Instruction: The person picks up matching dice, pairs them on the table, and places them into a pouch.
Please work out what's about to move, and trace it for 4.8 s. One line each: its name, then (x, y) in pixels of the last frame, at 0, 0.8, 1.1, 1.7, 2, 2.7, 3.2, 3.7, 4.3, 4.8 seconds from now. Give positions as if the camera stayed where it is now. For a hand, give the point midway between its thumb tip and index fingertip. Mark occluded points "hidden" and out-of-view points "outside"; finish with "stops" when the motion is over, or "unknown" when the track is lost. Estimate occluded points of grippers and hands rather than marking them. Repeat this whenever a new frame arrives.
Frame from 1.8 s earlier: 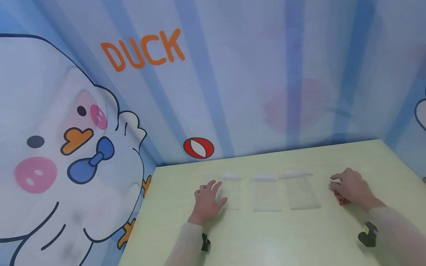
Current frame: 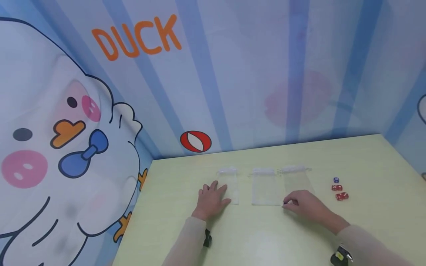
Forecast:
blue die: (286, 203) (277, 213) (273, 218) stops
blue die: (336, 180) (336, 180) (336, 180) (336, 180) (336, 180) (336, 180) (335, 178) (316, 182) (288, 213) (283, 217)
right hand: (277, 199) (267, 207) (282, 190) (318, 172) (326, 171) (324, 175) (324, 172) (307, 180) (280, 208) (276, 211)

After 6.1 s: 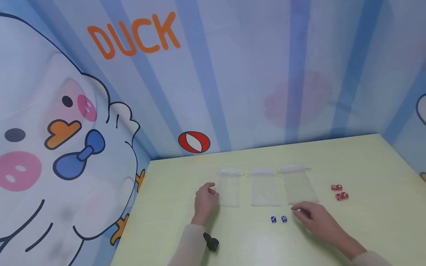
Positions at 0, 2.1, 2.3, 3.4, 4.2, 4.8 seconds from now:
sheer white drawstring pouch: (229, 188) (250, 207) (248, 207) (244, 205) stops
blue die: (284, 219) (284, 219) (284, 219) (284, 219) (282, 214) (245, 190)
left hand: (215, 184) (234, 196) (232, 199) (231, 194) stops
right hand: (285, 205) (255, 198) (254, 198) (272, 203) (272, 208) (240, 187)

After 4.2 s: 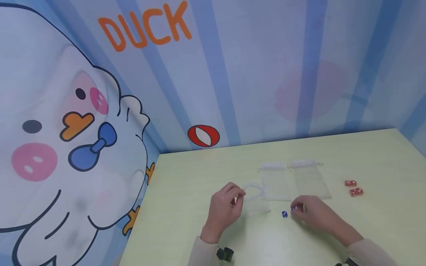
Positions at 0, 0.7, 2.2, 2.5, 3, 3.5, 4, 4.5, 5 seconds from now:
blue die: (285, 214) (285, 214) (284, 212) (284, 212) (284, 211) (279, 198) (260, 186) (253, 191) (248, 216)
blue die: (294, 210) (257, 185) (261, 210) stops
right hand: (283, 204) (251, 182) (276, 204) (277, 207) (277, 206) (273, 195) (257, 183) (249, 189) (251, 187)

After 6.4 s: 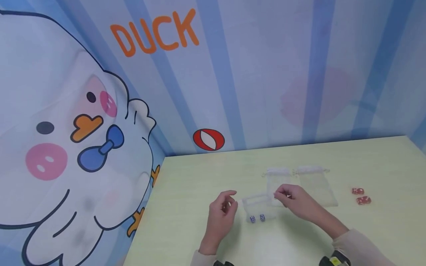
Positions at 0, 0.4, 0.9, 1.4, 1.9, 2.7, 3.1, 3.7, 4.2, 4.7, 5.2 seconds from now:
sheer white drawstring pouch: (259, 208) (259, 210) (261, 211) (259, 207) (261, 204) (241, 187) stops
blue die: (253, 219) (253, 219) (253, 218) (252, 218) (255, 220) (236, 199) stops
blue die: (262, 217) (262, 216) (262, 215) (262, 215) (264, 218) (242, 199) stops
left hand: (234, 193) (226, 192) (224, 191) (234, 197) (249, 206) (231, 184) (229, 177) (263, 176) (275, 186) (277, 189) (276, 190)
right hand: (270, 191) (281, 192) (287, 191) (283, 196) (278, 199) (287, 201) (291, 203) (295, 204) (316, 188) (342, 184) (342, 187)

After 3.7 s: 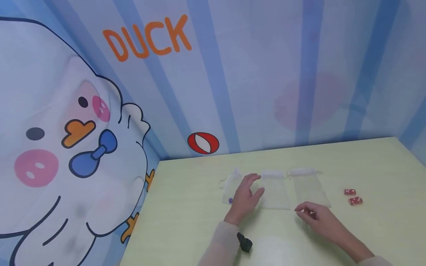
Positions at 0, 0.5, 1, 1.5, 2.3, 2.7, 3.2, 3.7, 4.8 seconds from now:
red die: (347, 192) (347, 192) (346, 192) (346, 191) (313, 202) (293, 218) (288, 221) stops
left hand: (258, 178) (270, 188) (271, 191) stops
right hand: (289, 206) (310, 189) (334, 185) (335, 188) (303, 198) (286, 213) (281, 216) (283, 206) (340, 187)

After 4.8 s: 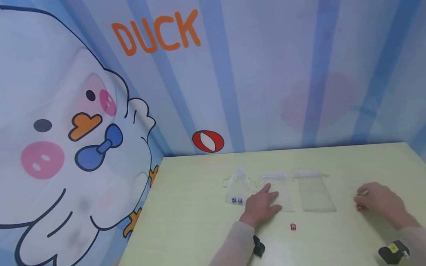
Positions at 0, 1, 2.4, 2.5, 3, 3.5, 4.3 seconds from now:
red die: (363, 193) (354, 194) (303, 222) (302, 225) (298, 227) stops
left hand: (275, 193) (275, 193) (274, 194) (274, 194) (274, 194) (266, 185) (264, 186)
right hand: (347, 192) (342, 191) (296, 217) (294, 220) (290, 223) (292, 219) (292, 207)

